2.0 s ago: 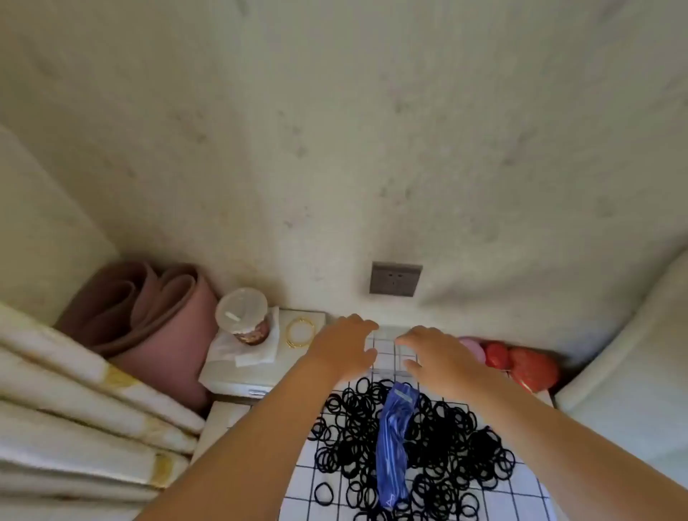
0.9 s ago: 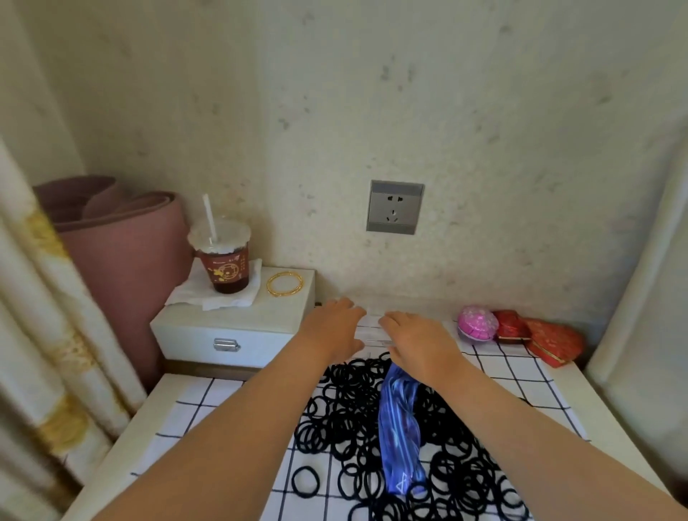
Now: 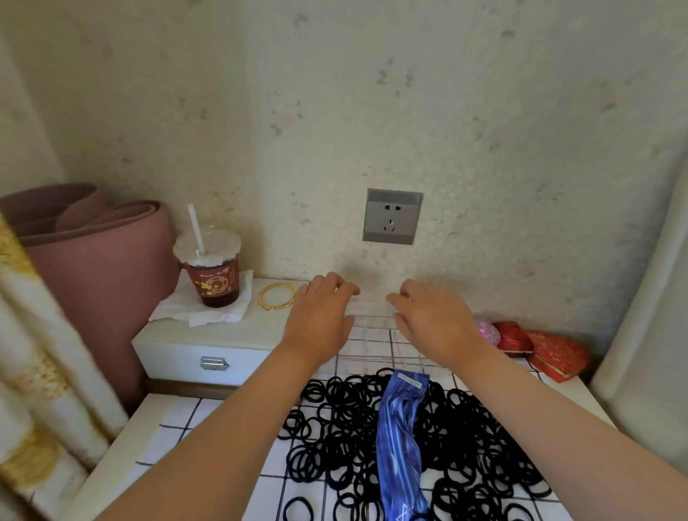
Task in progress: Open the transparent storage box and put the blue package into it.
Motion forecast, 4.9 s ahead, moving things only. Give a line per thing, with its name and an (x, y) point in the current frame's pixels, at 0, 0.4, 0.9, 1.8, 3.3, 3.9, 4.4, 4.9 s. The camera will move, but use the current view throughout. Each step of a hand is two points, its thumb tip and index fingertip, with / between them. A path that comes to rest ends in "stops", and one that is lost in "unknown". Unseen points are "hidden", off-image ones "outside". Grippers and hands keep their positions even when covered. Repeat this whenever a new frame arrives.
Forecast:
transparent storage box lid: (373, 306) (383, 292) (389, 299) stops
blue package: (399, 447) (399, 447) (399, 447) (391, 452) (386, 407) (374, 406) (372, 396) (383, 392)
left hand: (352, 313)/(357, 289) (365, 328)/(373, 307) (364, 347)/(378, 324) (397, 424)/(399, 398) (378, 381)/(389, 361) (381, 389)/(384, 399) (373, 379)/(377, 377) (362, 381)/(381, 374)
right hand: (399, 317)/(395, 305) (410, 312)/(393, 269) (421, 351)/(398, 323) (414, 402)/(397, 403) (391, 366)/(401, 343) (385, 397)/(381, 368) (382, 377)/(370, 369) (391, 381)/(382, 369)

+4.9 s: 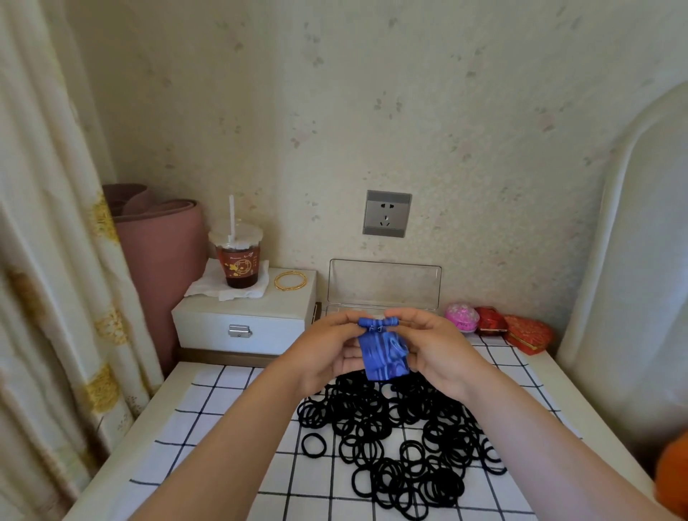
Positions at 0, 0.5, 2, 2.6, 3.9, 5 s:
blue package: (382, 348) (375, 353) (375, 342) (368, 333) (333, 335) (334, 337)
left hand: (366, 329)/(381, 324) (373, 330)/(377, 319) (372, 344)/(375, 335) (371, 346)/(366, 329) (336, 359)/(338, 340) (357, 383)/(364, 370)
right hand: (389, 330)/(381, 319) (384, 334)/(375, 327) (380, 343)/(369, 329) (375, 328)/(365, 333) (336, 327)/(341, 330) (376, 376)/(365, 372)

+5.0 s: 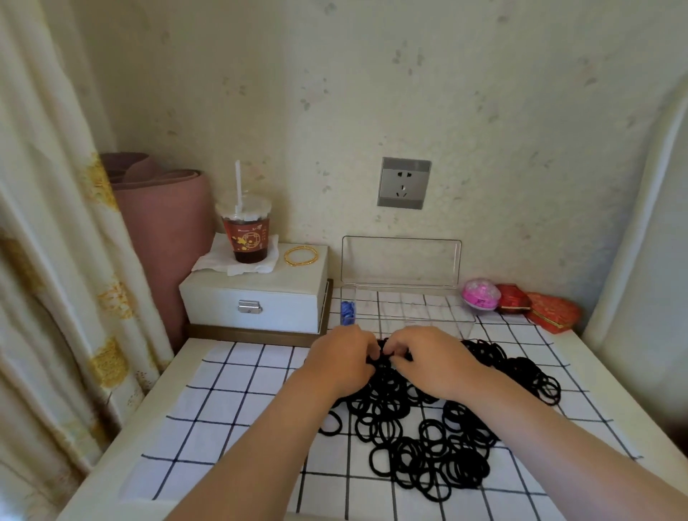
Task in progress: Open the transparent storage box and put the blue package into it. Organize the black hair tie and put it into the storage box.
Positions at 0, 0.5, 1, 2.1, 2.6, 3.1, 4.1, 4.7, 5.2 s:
bunch of black hair ties: (381, 353) (370, 359) (366, 335) (343, 343) (350, 345) (376, 347) (356, 343) (387, 339) (389, 336)
left hand: (373, 360)/(380, 348) (362, 364)/(371, 357) (346, 329)/(352, 329) (346, 343)/(353, 337) (355, 338)/(352, 327) (383, 329)/(385, 333) (357, 336)/(357, 323) (387, 321)/(396, 331) (387, 338)/(394, 324)
right hand: (392, 354)/(381, 350) (383, 364)/(377, 364) (381, 335)/(375, 336) (378, 379)/(388, 379) (385, 358)/(386, 357) (380, 334)/(379, 337) (387, 348)/(386, 348) (389, 331)/(387, 332) (387, 335)/(383, 332)

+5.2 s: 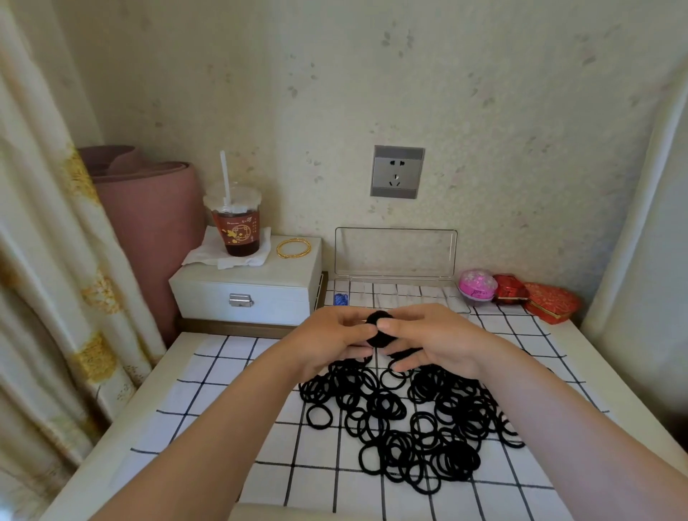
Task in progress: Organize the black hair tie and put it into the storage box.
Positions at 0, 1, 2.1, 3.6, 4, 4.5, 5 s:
bunch of black hair ties: (380, 328) (343, 289) (345, 316) (353, 312) stops
left hand: (377, 330)/(386, 316) (346, 325)/(344, 313) (350, 330)/(351, 295) (334, 343)/(345, 332) (326, 344)/(336, 334) (352, 330)/(359, 339) (348, 337)/(349, 331)
right hand: (377, 327)/(374, 324) (353, 292)/(363, 292) (356, 312)/(350, 306) (361, 349)/(354, 348) (356, 334)/(351, 339) (359, 349)/(360, 361) (349, 347)/(348, 345)

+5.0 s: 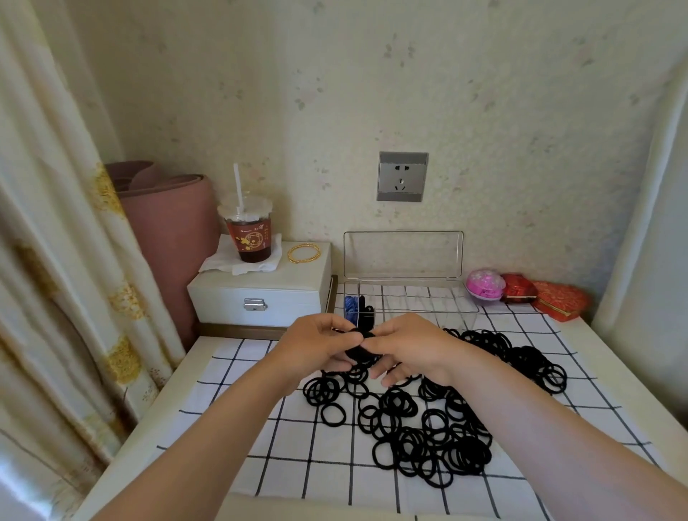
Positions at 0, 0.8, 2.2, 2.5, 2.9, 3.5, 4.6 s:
bunch of black hair ties: (362, 349) (364, 362) (370, 339) (382, 339) (384, 304) (365, 294) (366, 304)
left hand: (359, 337)/(359, 332) (315, 381)/(318, 381) (367, 335)/(367, 321) (383, 331)/(385, 324) (377, 310)/(371, 290) (370, 328)/(367, 299) (356, 320)/(360, 301)
right hand: (360, 346)/(359, 345) (360, 362)/(355, 355) (365, 336)/(358, 340) (378, 334)/(375, 339) (379, 299)/(380, 304) (364, 293)/(373, 293) (376, 299)/(362, 294)

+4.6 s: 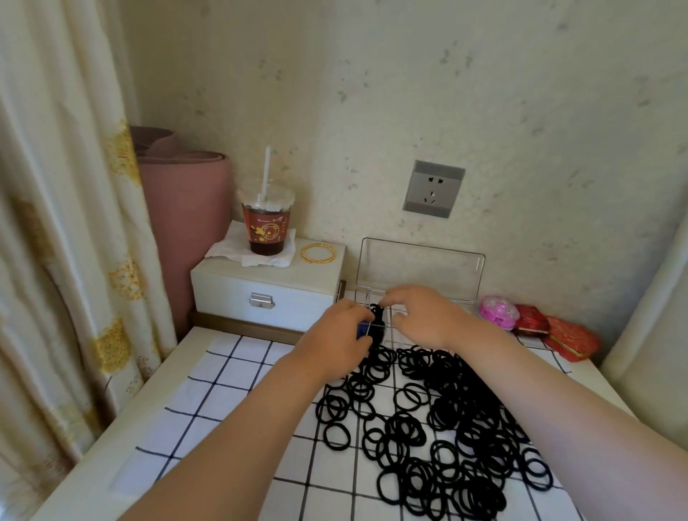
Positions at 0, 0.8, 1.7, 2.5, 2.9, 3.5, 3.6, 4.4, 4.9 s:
bunch of black hair ties: hidden (413, 369) (400, 360) (407, 355) (427, 349) (405, 338) (392, 339) (398, 366) (394, 367)
left hand: (370, 333)/(375, 313) (416, 378)/(418, 352) (397, 353)/(404, 350) (409, 354)/(412, 348) (424, 341)/(436, 343) (409, 342)/(412, 334) (395, 343)/(392, 332) (402, 366)/(404, 356) (399, 366)/(400, 353)
right hand: (393, 313)/(377, 305) (421, 376)/(413, 364) (424, 346)/(425, 333) (429, 326)/(429, 325) (420, 327)/(420, 327) (430, 360)/(424, 353) (434, 351)/(431, 347) (443, 377)/(428, 377) (441, 416)/(434, 414)

